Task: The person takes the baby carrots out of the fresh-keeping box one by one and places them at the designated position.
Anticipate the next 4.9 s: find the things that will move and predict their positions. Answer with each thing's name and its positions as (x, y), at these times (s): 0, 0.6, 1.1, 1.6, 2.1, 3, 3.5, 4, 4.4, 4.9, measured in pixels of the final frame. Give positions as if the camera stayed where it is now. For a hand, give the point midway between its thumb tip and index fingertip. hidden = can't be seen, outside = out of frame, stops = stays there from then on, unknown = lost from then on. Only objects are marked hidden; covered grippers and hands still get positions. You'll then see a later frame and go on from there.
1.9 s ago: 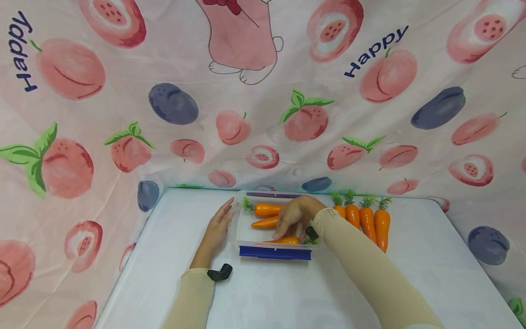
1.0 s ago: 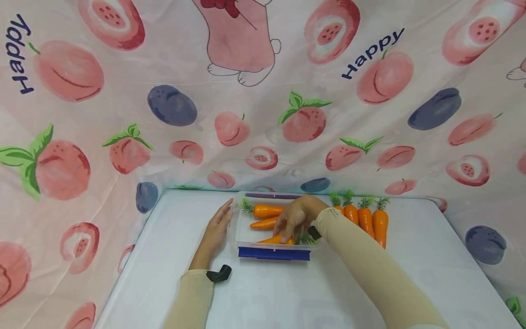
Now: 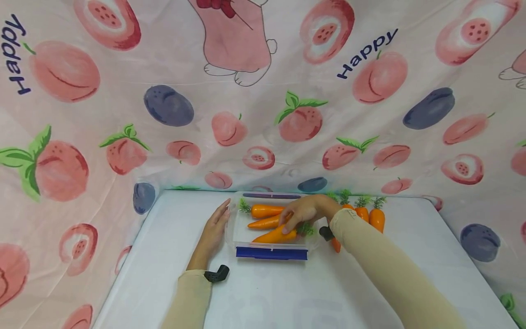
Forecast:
orange toy carrot: (277, 236) (277, 226) (285, 216) (296, 208) (306, 205) (336, 202) (348, 204) (359, 210) (371, 211) (386, 221)
right hand: (282, 230) (289, 219) (296, 207) (307, 199) (318, 197) (345, 188) (356, 192) (370, 195) (381, 197) (391, 200)

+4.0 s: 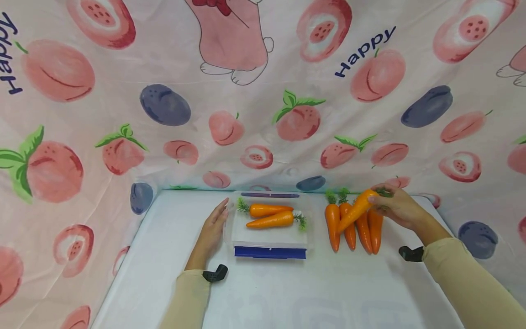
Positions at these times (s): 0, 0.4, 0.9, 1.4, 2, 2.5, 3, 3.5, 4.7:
orange toy carrot: (358, 209) (371, 211) (385, 221) (396, 222) (390, 225) (387, 229) stops
right hand: (369, 194) (380, 195) (390, 199) (394, 202) (393, 205) (391, 208) unknown

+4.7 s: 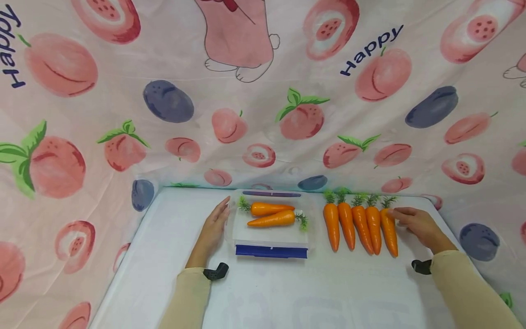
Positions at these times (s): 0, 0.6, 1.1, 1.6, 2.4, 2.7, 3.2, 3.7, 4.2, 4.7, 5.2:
right hand: (392, 211) (382, 201) (359, 198) (338, 196) (303, 195) (291, 198) (275, 205) (273, 211) (275, 216) (276, 220) (280, 222)

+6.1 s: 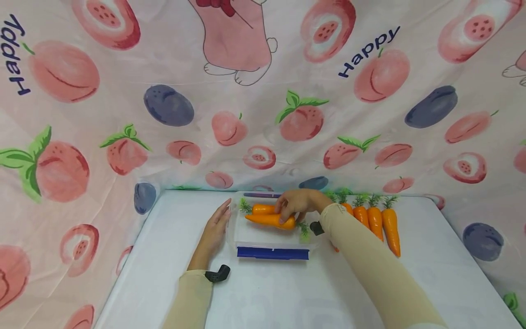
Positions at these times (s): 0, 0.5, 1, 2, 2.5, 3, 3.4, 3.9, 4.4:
orange toy carrot: (273, 220) (275, 215) (284, 212) (314, 206) (326, 211) (337, 226) (346, 233) (353, 246) (352, 251)
right hand: (279, 218) (281, 214) (289, 211) (319, 202) (334, 204) (346, 217) (354, 223) (359, 228) (355, 231)

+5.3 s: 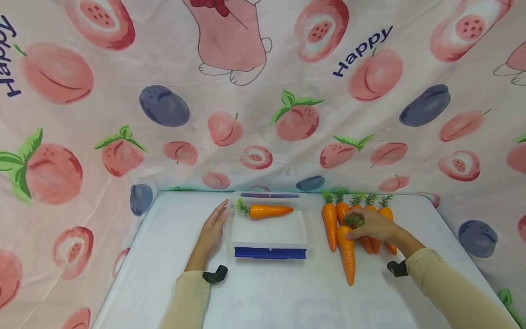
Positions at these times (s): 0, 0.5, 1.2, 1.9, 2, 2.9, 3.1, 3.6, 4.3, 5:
right hand: (344, 227) (342, 227) (342, 224) (342, 215) (339, 213) (305, 201) (297, 201) (278, 203) (264, 207) (259, 218)

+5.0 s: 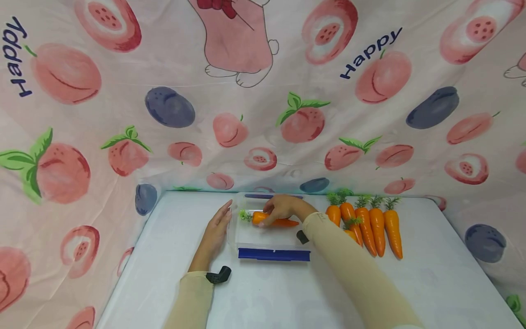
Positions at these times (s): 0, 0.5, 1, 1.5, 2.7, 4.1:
orange toy carrot: (274, 220) (272, 232) (272, 234) (272, 233) (287, 215) (368, 219)
right hand: (263, 219) (261, 229) (261, 232) (260, 231) (274, 211) (359, 201)

